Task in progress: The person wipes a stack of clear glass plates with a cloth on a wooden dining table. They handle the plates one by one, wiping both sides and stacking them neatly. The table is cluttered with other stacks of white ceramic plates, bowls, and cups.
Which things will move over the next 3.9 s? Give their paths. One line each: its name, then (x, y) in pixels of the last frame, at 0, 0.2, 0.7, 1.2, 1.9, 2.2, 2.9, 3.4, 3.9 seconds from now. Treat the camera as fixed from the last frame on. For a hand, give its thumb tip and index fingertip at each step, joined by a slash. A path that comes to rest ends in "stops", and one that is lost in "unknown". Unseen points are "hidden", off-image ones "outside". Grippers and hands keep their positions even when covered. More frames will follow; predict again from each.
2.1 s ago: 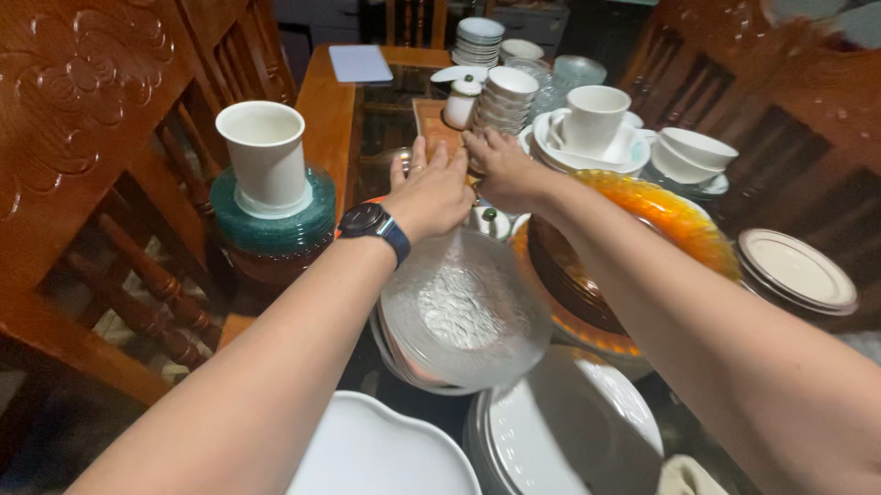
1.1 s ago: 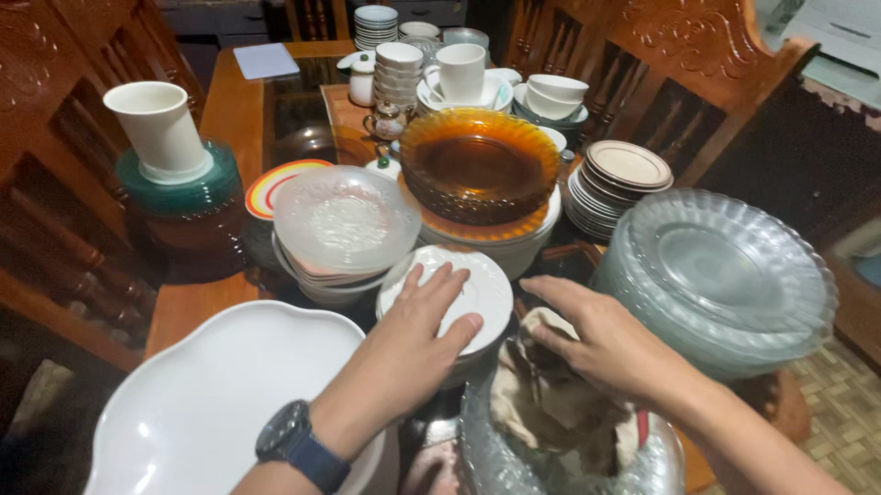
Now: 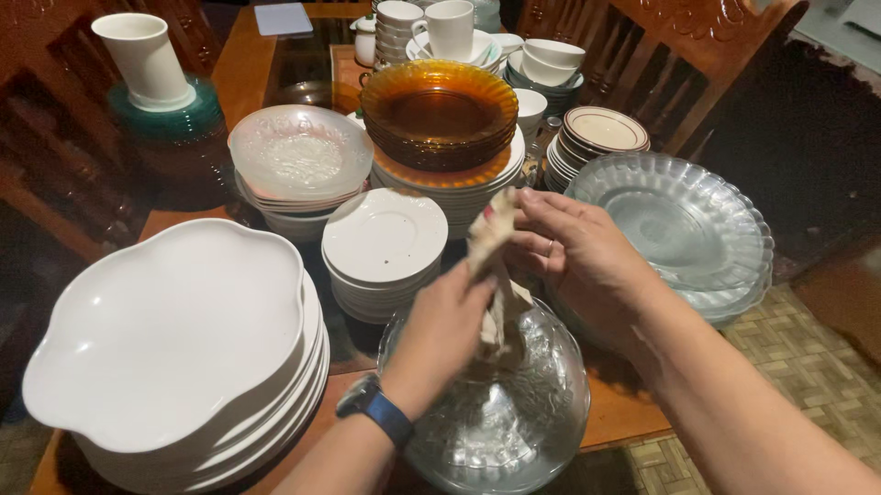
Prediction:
beige cloth with red stripe: (496, 275) (476, 294) (472, 295) (561, 255) (589, 250) (543, 261) (592, 275) (609, 345) (561, 380)
clear glass plate with fluted rim: (485, 389) (485, 389) (485, 389) (485, 389) (485, 389) (485, 389) (485, 389) (485, 389) (471, 364)
left hand: (488, 282)/(484, 270) (466, 236)/(483, 253) (454, 185)/(499, 213) (556, 225)/(517, 222) (585, 239)/(576, 230) (510, 192)/(528, 193) (565, 220)/(553, 223) (596, 291)/(611, 295) (403, 358)/(384, 339)
right hand: (534, 202)/(510, 207) (539, 269)/(526, 223) (547, 255)/(527, 241) (646, 135)/(619, 140) (701, 129)/(679, 119) (645, 209)/(621, 205) (663, 218)/(629, 201) (623, 312)/(591, 270) (572, 377)/(548, 347)

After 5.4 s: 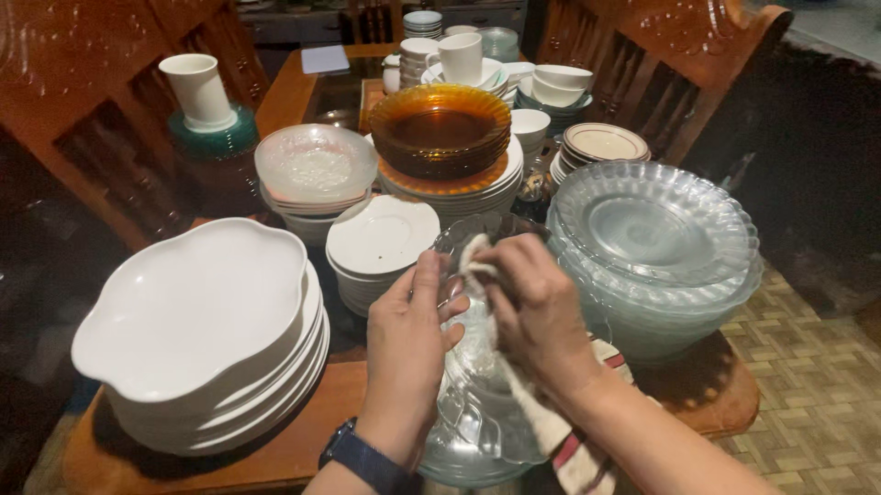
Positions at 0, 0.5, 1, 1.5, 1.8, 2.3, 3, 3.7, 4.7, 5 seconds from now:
beige cloth with red stripe: (551, 392) (589, 423) (522, 332) (475, 339) (482, 352) (508, 331) (520, 332) (481, 340) (446, 342) (443, 345)
clear glass plate with fluted rim: (496, 337) (436, 264) (362, 297) (279, 329) (253, 328) (315, 243) (419, 207) (482, 251) (406, 207) (424, 217)
left hand: (428, 256)/(457, 263) (399, 213)/(433, 217) (378, 217)/(420, 217) (341, 230)/(384, 233) (337, 228)/(387, 239) (328, 171)/(390, 184) (350, 135)/(404, 144) (413, 182)/(452, 189) (312, 152)/(362, 160) (339, 156)/(388, 162)
right hand: (490, 281)/(486, 258) (570, 393)/(572, 387) (427, 238)/(423, 211) (413, 201)/(416, 189) (432, 219)/(433, 201) (379, 322)/(371, 290) (504, 281)/(495, 261) (468, 202)/(434, 151) (451, 282)/(440, 263) (419, 252)/(385, 207)

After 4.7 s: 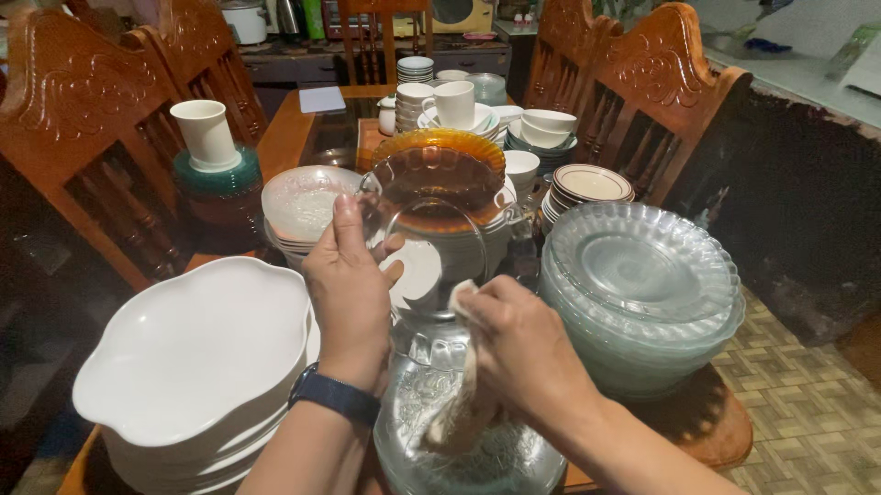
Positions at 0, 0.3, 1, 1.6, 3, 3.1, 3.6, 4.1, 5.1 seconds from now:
beige cloth with red stripe: (465, 378) (467, 382) (465, 369) (506, 273) (509, 320) (516, 345) (510, 232) (515, 247) (485, 286)
clear glass plate with fluted rim: (440, 254) (467, 265) (418, 230) (501, 252) (521, 251) (518, 243) (508, 252) (484, 255) (455, 242)
left hand: (343, 199)/(385, 204) (368, 203)/(409, 206) (314, 176)/(360, 178) (397, 224)/(418, 218) (539, 296)/(554, 260) (542, 274)/(538, 246) (446, 161)/(488, 199) (416, 175)/(461, 218) (352, 189)/(409, 202)
right hand: (469, 319)/(458, 300) (440, 291)/(410, 250) (462, 315)/(443, 291) (518, 218)/(500, 202) (535, 252)/(514, 250) (546, 239)/(530, 234) (515, 191)/(494, 163) (492, 241)/(453, 194) (480, 252)/(464, 210)

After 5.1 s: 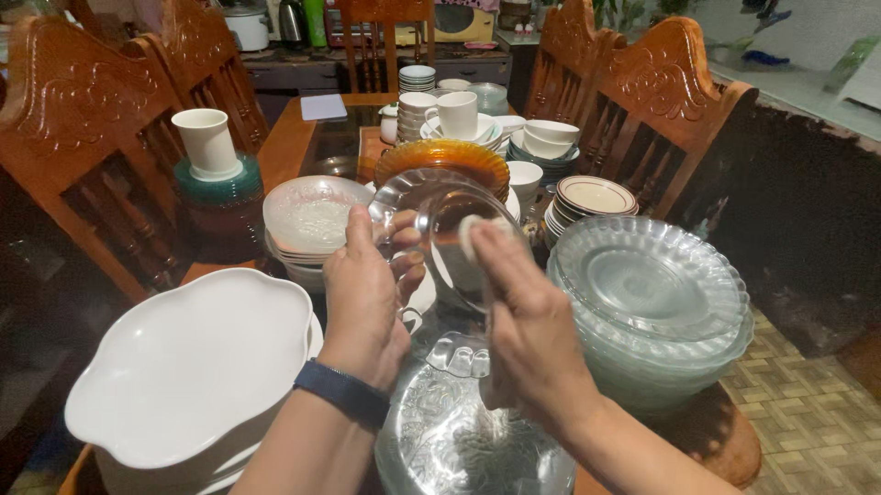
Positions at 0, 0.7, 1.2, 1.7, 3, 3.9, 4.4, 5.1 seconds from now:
beige cloth with red stripe: (493, 309) (535, 325) (578, 300) (533, 307) (534, 318) (536, 310) (546, 339) (525, 417)
clear glass plate with fluted rim: (461, 261) (494, 304) (515, 310) (492, 294) (466, 272) (468, 274) (467, 274) (605, 223)
left hand: (355, 207)/(413, 220) (411, 220)/(457, 257) (431, 200)/(486, 266) (415, 195)/(452, 238) (359, 206)/(411, 236) (369, 208)/(421, 236) (362, 218)/(414, 242) (658, 213)/(650, 183)
right hand: (488, 274)/(472, 230) (506, 219)/(484, 188) (533, 205)/(510, 192) (522, 211)/(510, 185) (537, 217)/(526, 199) (509, 221)/(495, 180) (557, 225)/(536, 214) (547, 291)/(522, 283)

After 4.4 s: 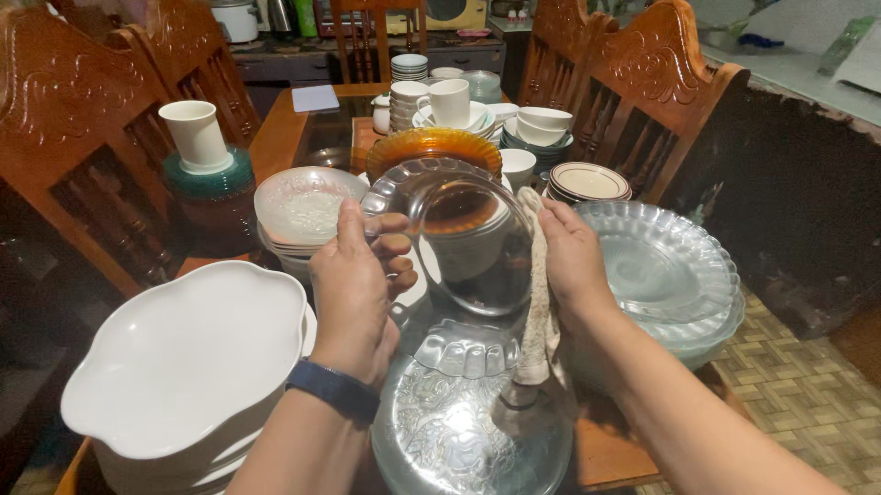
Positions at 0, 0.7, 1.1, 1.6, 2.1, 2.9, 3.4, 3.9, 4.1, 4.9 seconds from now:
beige cloth with red stripe: (534, 323) (515, 400) (566, 422) (601, 437) (612, 419) (553, 392) (512, 392) (441, 376) (439, 369) (410, 366)
clear glass plate with fluted rim: (457, 261) (592, 205) (638, 234) (654, 268) (645, 262) stops
clear glass plate with embossed flowers: (471, 412) (471, 412) (471, 412) (471, 412) (471, 412) (469, 423) (447, 417) (428, 412) (427, 404) (402, 400)
left hand: (343, 205)/(397, 228) (636, 191)/(629, 161) (710, 271)/(714, 254) (764, 332)/(715, 303) (510, 338)/(496, 318) (391, 401)/(379, 390) (359, 391)/(350, 383) (395, 362)/(405, 343) (402, 405)/(404, 331) (392, 408)/(374, 308)
right hand: (543, 208)/(522, 198) (535, 275)/(510, 268) (547, 321)/(523, 314) (565, 350)/(534, 340) (575, 367)/(553, 343) (506, 388)/(474, 355) (459, 372)/(449, 344) (399, 350)/(406, 341) (411, 323)/(420, 313) (396, 300)/(385, 277)

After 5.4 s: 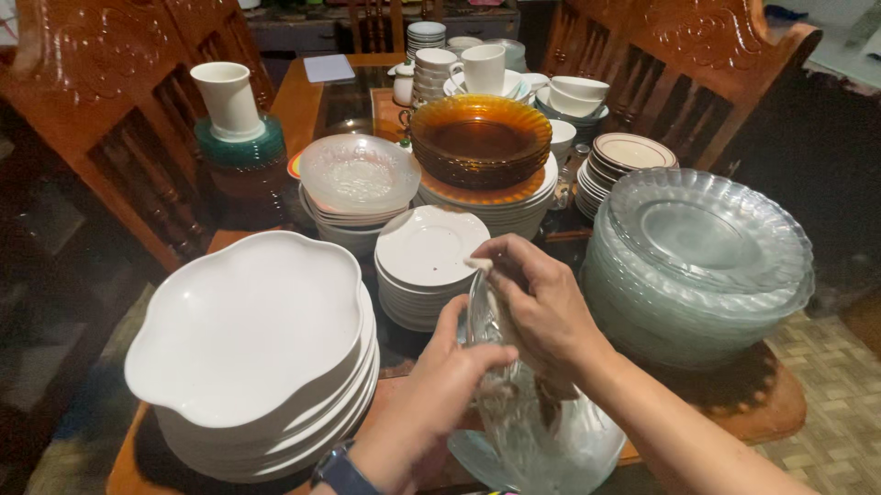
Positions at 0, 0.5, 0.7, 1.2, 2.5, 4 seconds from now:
beige cloth with red stripe: (530, 344) (530, 326) (524, 337) (540, 326) (545, 328) (529, 314)
clear glass plate with embossed flowers: (516, 378) (517, 369) (514, 377) (516, 365) (524, 371) (482, 322)
left hand: (506, 354)/(466, 300) (498, 397)/(494, 296) (494, 410)/(483, 302) (511, 398)/(477, 284) (498, 416)/(482, 283) (470, 376)/(445, 270)
right hand: (491, 278)/(482, 260) (500, 256)/(497, 227) (489, 275)/(482, 246) (503, 238)/(510, 223) (514, 246)/(482, 230) (458, 277)/(453, 264)

